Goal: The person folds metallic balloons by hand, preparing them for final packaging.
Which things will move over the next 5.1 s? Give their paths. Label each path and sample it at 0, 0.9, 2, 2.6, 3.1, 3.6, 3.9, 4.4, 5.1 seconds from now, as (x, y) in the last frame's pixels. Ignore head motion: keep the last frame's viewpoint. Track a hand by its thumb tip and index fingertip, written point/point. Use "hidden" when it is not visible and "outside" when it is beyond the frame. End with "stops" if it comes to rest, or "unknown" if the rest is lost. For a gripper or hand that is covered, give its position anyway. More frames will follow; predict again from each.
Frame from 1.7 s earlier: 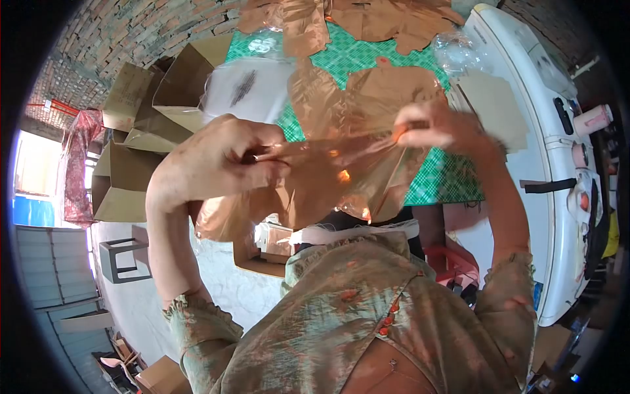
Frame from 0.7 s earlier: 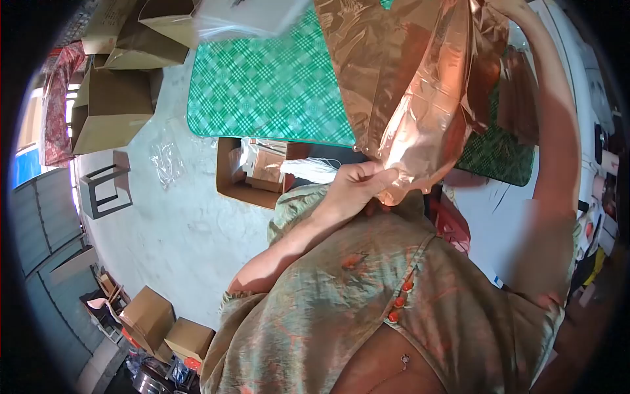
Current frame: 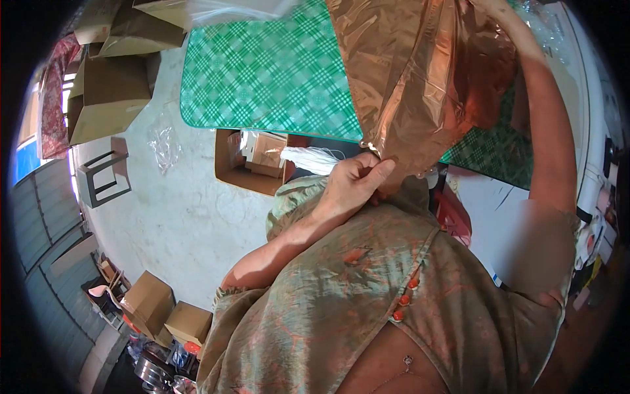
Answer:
copper foil balloon: (433, 89) (434, 91) (433, 92) (440, 82) (434, 79) (429, 82) (425, 83) (426, 85) (434, 72)
left hand: (389, 161)/(385, 179) (392, 182)/(389, 177) (364, 146)/(362, 131) (364, 144)/(364, 133) (361, 142)/(362, 131) (356, 141)/(360, 132) (352, 140)/(357, 127) (359, 150)/(361, 132) (360, 148)/(364, 130)

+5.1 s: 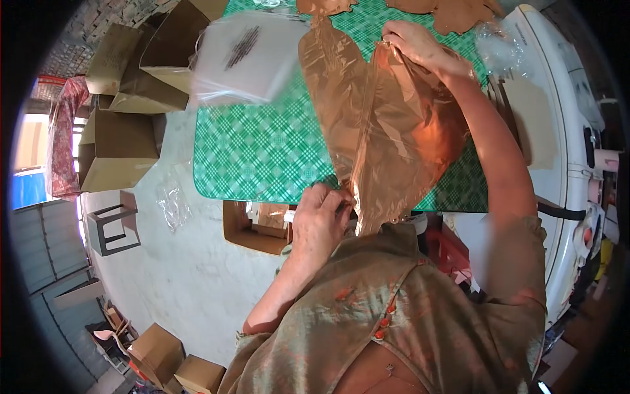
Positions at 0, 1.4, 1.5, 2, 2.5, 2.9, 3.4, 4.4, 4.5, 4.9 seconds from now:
copper foil balloon: (402, 133) (406, 125) (407, 124) (408, 126) (405, 124) (407, 123) (402, 125) (393, 143) (392, 146) (396, 146)
left hand: (346, 210)/(347, 196) (347, 138)/(361, 119) (348, 138)/(362, 119) (345, 136)/(361, 116) (348, 137)/(363, 120) (345, 140)/(364, 121) (349, 137)/(361, 121) (344, 205)/(347, 182) (345, 217)/(347, 192) (348, 213)/(348, 194)
right hand: (386, 36)/(387, 39) (381, 147)/(383, 108) unknown

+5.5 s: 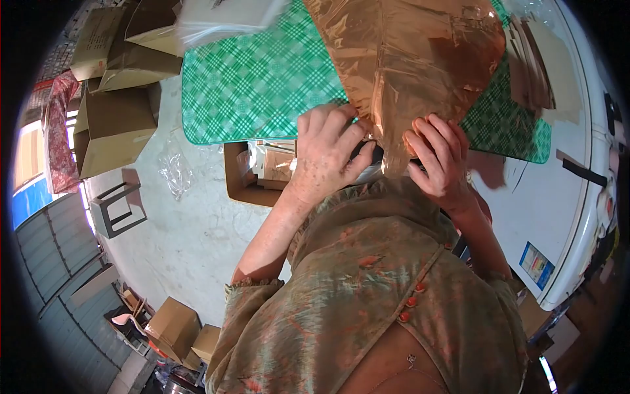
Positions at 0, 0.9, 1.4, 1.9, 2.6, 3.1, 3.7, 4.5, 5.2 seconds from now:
copper foil balloon: (418, 74) (428, 70) (420, 73) (422, 69) (420, 72) (425, 60) (428, 45) (422, 55) (421, 53)
left hand: (365, 145)/(367, 124) (356, 69)/(369, 35) (366, 57)/(381, 32) (365, 59)/(382, 35) (361, 61)/(383, 40) (367, 63)/(382, 40) stops
right hand: (416, 158)/(411, 134) (450, 157)/(457, 129) (442, 155)/(441, 130) (427, 165)/(431, 137) (404, 159)/(395, 141) (404, 157)/(395, 142) (429, 138)/(421, 96) (396, 17)/outside (388, 27)/outside

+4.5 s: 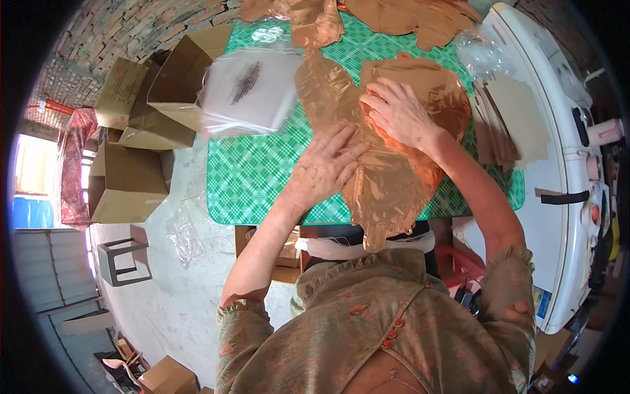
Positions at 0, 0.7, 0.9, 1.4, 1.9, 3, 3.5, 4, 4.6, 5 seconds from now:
copper foil balloon: (328, 98) (328, 98) (328, 98) (327, 94) (322, 94) (390, 106) (392, 104) (396, 96) hidden hidden
left hand: (354, 163)/(367, 143) (355, 164)/(366, 143) (354, 164)/(366, 143) (332, 137)/(320, 113) (330, 118)/(317, 120) (377, 139)/(369, 106) (385, 144)/(372, 107) (386, 145)/(374, 110) (383, 143)/(373, 107) (404, 130)/(398, 91)
right hand: (376, 116)/(365, 97) (370, 125)/(372, 90) (368, 125)/(372, 91) (368, 126)/(370, 92) (367, 125)/(370, 91) (379, 118)/(377, 95) (379, 123)/(375, 99) (431, 66)/(429, 59) (383, 120)/(375, 98) (385, 126)/(377, 100)

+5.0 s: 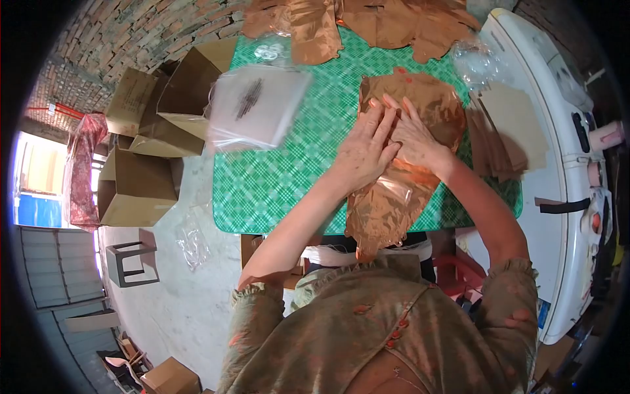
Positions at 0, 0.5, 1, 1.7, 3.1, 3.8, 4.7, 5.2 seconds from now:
left hand: (396, 145)/(389, 107) (393, 135)/(378, 100) (393, 139)/(383, 105) stops
right hand: (380, 140)/(372, 116) (380, 138)/(372, 111) (393, 124)/(386, 98) (401, 149)/(398, 123) (411, 139)/(413, 118) (432, 79)/(440, 78) (428, 105)/(422, 86) (406, 110)/(411, 83)

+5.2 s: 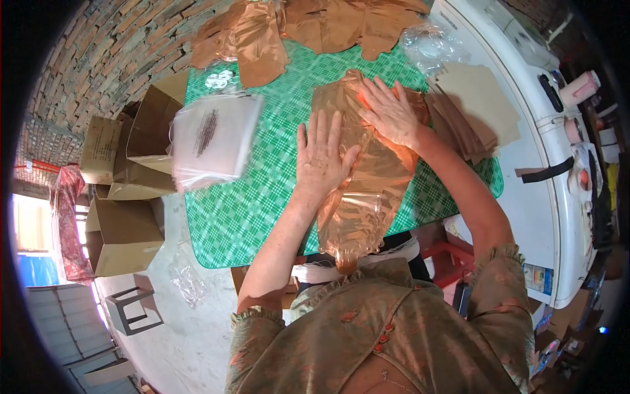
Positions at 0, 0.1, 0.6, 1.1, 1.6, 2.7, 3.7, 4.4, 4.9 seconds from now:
copper foil balloon: (366, 163) (366, 162) (365, 163) (365, 162) (365, 162) (368, 164) (365, 168) (367, 171) (356, 173)
right hand: (362, 112)/(363, 83) (359, 113)/(362, 83) (358, 113)/(362, 82) (367, 112)/(366, 84) (361, 117)/(362, 89) (371, 108)/(363, 87) (399, 119)/(393, 108) (387, 86)/(400, 88) (350, 79)/(354, 81)

